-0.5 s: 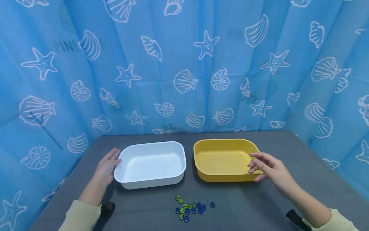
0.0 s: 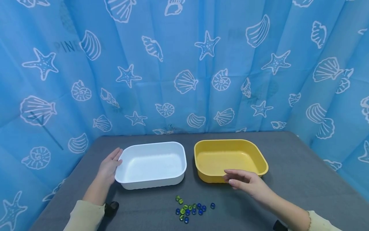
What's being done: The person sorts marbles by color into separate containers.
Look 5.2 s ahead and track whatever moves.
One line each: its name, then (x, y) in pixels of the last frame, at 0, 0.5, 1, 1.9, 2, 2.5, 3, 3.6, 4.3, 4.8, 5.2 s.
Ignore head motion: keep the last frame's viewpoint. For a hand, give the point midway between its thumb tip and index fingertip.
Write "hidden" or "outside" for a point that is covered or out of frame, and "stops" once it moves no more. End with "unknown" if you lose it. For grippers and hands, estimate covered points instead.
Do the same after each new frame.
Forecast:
green glass marble: (194, 205) (194, 205) (194, 205) (193, 205) (192, 205) (190, 202) (188, 189) (183, 171) (177, 160) (172, 157) (170, 157)
right hand: (231, 175) (207, 194) (196, 204) (196, 207) (196, 207) (195, 201) (191, 189) (186, 172) (180, 160) (175, 156) (174, 156)

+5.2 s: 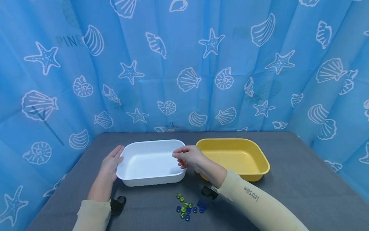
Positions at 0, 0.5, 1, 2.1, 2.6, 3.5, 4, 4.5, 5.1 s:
green glass marble: (172, 155) (173, 157) (174, 173) (174, 173) hidden hidden hidden hidden hidden
green glass marble: (191, 205) (191, 205) (191, 205) (191, 205) (191, 205) (190, 204) (189, 201) (185, 188) (183, 177)
right hand: (176, 154) (176, 155) (181, 159) (194, 198) (194, 203) (194, 204) (194, 200) (189, 187) (187, 177)

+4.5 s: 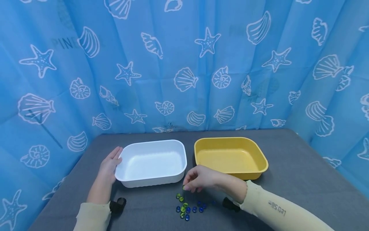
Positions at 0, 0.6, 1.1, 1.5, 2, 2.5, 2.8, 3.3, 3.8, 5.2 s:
green glass marble: (184, 188) (181, 177) (179, 170) (178, 165) (176, 159) (173, 156) (173, 163) (171, 173) hidden hidden
right hand: (188, 187) (185, 177) (183, 171) (181, 165) (179, 159) (177, 156) (177, 156) (179, 163) (182, 180) (179, 195)

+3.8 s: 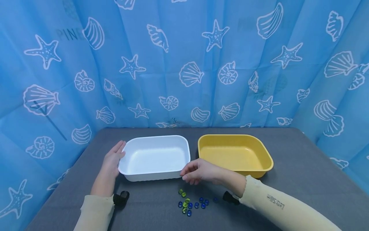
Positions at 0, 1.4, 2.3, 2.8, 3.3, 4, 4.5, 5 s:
green glass marble: (180, 191) (180, 191) (181, 191) (181, 190) (182, 184) (183, 174) (182, 164) (178, 155)
right hand: (185, 177) (182, 191) (184, 192) (184, 189) (186, 185) (186, 174) (184, 164) (181, 155)

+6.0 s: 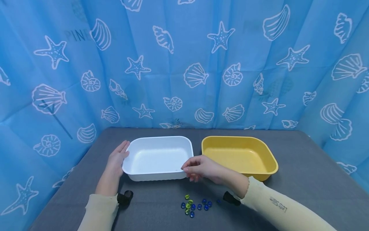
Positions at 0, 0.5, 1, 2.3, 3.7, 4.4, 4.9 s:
green glass marble: (187, 197) (187, 197) (187, 197) (187, 197) (188, 177) (180, 154) (175, 151)
right hand: (186, 170) (189, 193) (190, 196) (189, 197) (190, 179) (181, 156) (178, 151)

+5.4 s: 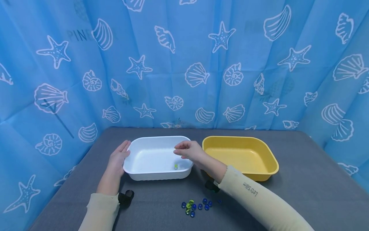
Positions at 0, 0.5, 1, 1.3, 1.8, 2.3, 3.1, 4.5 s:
green glass marble: (176, 167) (179, 167) (183, 168) (185, 168) hidden hidden hidden hidden
green glass marble: (191, 202) (191, 202) (191, 202) (191, 202) (191, 202) (191, 201) (191, 201) (187, 189)
right hand: (178, 150) (184, 158) (188, 182) (192, 191) (194, 199) (194, 200) (194, 202) (190, 189)

